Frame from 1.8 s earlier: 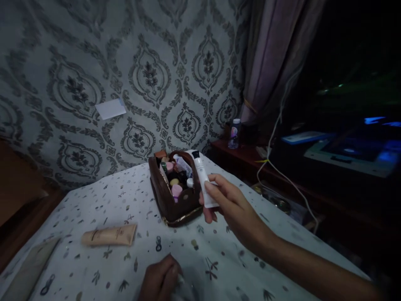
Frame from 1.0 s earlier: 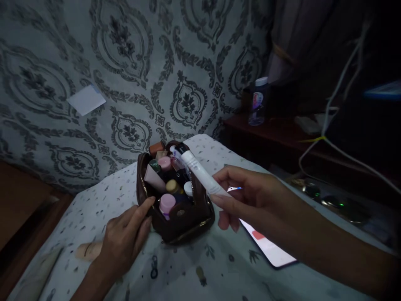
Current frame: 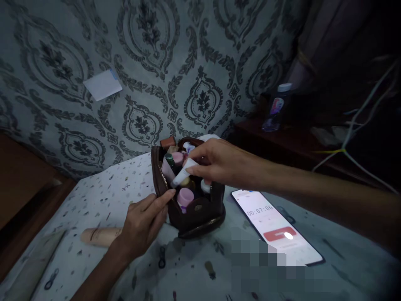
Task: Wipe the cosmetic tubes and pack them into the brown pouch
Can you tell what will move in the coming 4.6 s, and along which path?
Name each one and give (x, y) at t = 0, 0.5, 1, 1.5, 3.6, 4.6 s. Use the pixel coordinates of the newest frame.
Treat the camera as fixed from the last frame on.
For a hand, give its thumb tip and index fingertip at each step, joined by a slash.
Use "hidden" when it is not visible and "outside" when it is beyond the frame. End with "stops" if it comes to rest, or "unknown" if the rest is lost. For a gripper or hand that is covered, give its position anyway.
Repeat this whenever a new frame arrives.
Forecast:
large cream cosmetic tube: (36, 266) (36, 266) (36, 266) (36, 266) (79, 252) (141, 218)
white wipe: hidden hidden hidden (134, 233) hidden (100, 237)
left hand: (163, 205)/(176, 190) (163, 205)/(176, 189) (164, 206)/(178, 188) (143, 224)/(148, 212) (60, 238)/(75, 236) (98, 242)/(108, 226)
right hand: (189, 171)/(194, 181) (175, 180)/(174, 185) (178, 181)/(179, 188) (180, 174)/(175, 179) (75, 284)/(80, 266) (139, 252)/(138, 230)

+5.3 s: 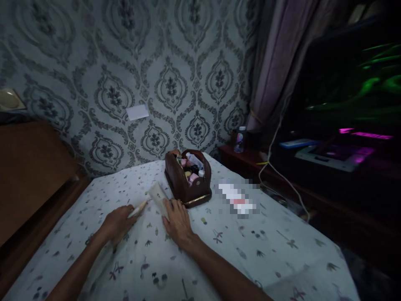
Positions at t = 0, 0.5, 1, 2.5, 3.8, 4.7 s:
peach cosmetic tube: (137, 210) (137, 222) (139, 224) (129, 227) (141, 231) (144, 231)
large cream cosmetic tube: (160, 200) (152, 204) (152, 200) stops
white wipe: (113, 243) (131, 211) (133, 210) (156, 231) (121, 229) hidden
left hand: (134, 216)/(135, 214) (140, 209)/(137, 214) (139, 211)/(134, 206) (152, 230)/(155, 224) (122, 222)/(125, 226) (146, 235)/(147, 223)
right hand: (165, 216)/(164, 200) (149, 229)/(148, 228) (157, 219)/(152, 218) (154, 242)/(156, 226) (156, 234)/(155, 227) (153, 233)/(155, 228)

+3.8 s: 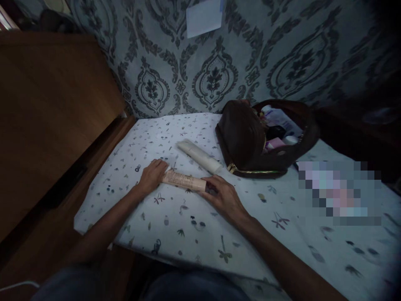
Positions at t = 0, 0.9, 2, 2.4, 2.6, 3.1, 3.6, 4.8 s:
peach cosmetic tube: (186, 181) (190, 182) (167, 174) (188, 187) (186, 185) (184, 181) (166, 175) (169, 177)
white wipe: (164, 171) hidden hidden hidden (168, 181) (162, 170) hidden hidden
left hand: (165, 166)/(167, 171) (190, 186)/(192, 176) (201, 186)/(193, 184) (191, 177)/(185, 179) (176, 167)/(170, 169) (167, 152)/(162, 162) (202, 178)/(197, 178) (208, 181)/(202, 178)
right hand: (200, 189)/(199, 182) (198, 188)/(199, 183) (196, 189)/(197, 188) (195, 192)/(195, 190) (196, 191)/(195, 185) (195, 193)/(194, 182) (195, 191)/(199, 189) (196, 191)/(201, 187)

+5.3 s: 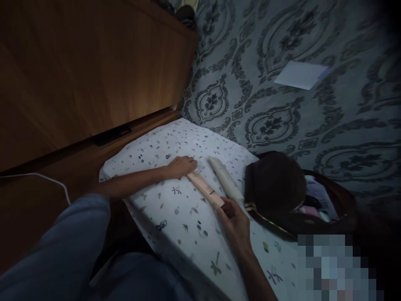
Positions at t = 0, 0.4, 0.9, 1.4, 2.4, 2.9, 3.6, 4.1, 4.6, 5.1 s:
peach cosmetic tube: (205, 189) (210, 194) (209, 194) (210, 191) (209, 185) (202, 173) (209, 185) (204, 174) (218, 185) (227, 198)
white wipe: hidden hidden hidden (184, 175) (200, 164) (201, 164) (203, 163) (225, 201) (198, 170) (210, 184)
left hand: (196, 167)/(193, 168) (211, 174)/(207, 173) (203, 192)/(201, 183) (205, 166)/(196, 167) (209, 156)/(202, 158) (231, 195)/(224, 194) (208, 159)/(199, 162) (233, 198)/(225, 194) (209, 161)/(200, 166) (218, 179)/(209, 185)
right hand: (216, 204)/(218, 199) (215, 205)/(219, 196) (216, 205)/(216, 199) (217, 206)/(217, 197) (224, 203)/(221, 194) (220, 204)/(219, 198) (221, 204)/(220, 192) (227, 203)/(223, 201) (233, 197)/(226, 199) (235, 198)/(230, 195)

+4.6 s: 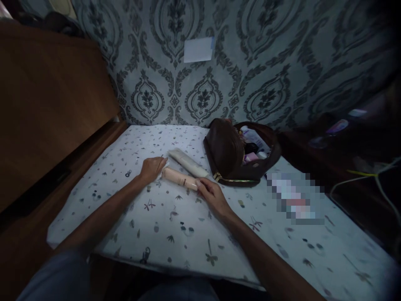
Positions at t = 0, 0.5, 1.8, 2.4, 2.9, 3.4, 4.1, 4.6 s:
peach cosmetic tube: (180, 179) (191, 187) (197, 198) (178, 188) hidden hidden (215, 191) (285, 208)
white wipe: (161, 173) (174, 181) (212, 193) (186, 188) (186, 185) (173, 180) (184, 210) (200, 214)
left hand: (165, 159)/(161, 168) (178, 173)/(174, 182) (221, 182)/(211, 182) (218, 142)/(187, 166) (192, 176)/(182, 185) (186, 177)/(182, 164) (198, 195)/(196, 189) (222, 200)/(213, 192)
right hand: (195, 183)/(193, 187) (194, 184)/(193, 182) (189, 197)/(189, 192) (169, 197)/(175, 196) (171, 192)/(177, 193) (169, 189)/(172, 188) (205, 191)/(204, 179) (341, 201)/(303, 184)

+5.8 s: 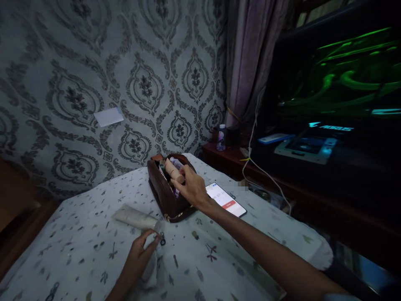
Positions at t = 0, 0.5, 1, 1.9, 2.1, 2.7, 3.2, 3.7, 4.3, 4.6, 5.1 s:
peach cosmetic tube: (174, 171) (171, 169) (167, 167) (168, 172) (168, 174) (168, 179) stops
large cream cosmetic tube: (137, 218) (137, 218) (137, 218) (137, 218) (137, 218) (134, 232) (107, 257) (129, 257) (126, 259) (106, 267) (123, 270)
white wipe: (151, 263) (152, 265) (150, 267) (130, 257) (116, 235) (110, 231) (146, 259) (98, 261) (89, 261) (146, 256) (84, 285)
left hand: (161, 235)/(160, 242) (161, 236)/(161, 243) (161, 238)/(161, 245) (141, 227)/(142, 230) (115, 214)/(117, 214) (107, 222)/(118, 214) (146, 256)/(143, 247) (99, 248)/(104, 249) (96, 243)/(96, 249) (151, 252)/(142, 247) (94, 263)/(88, 266)
right hand: (175, 179)/(179, 173) (174, 177)/(177, 174) (168, 176)/(170, 171) unknown

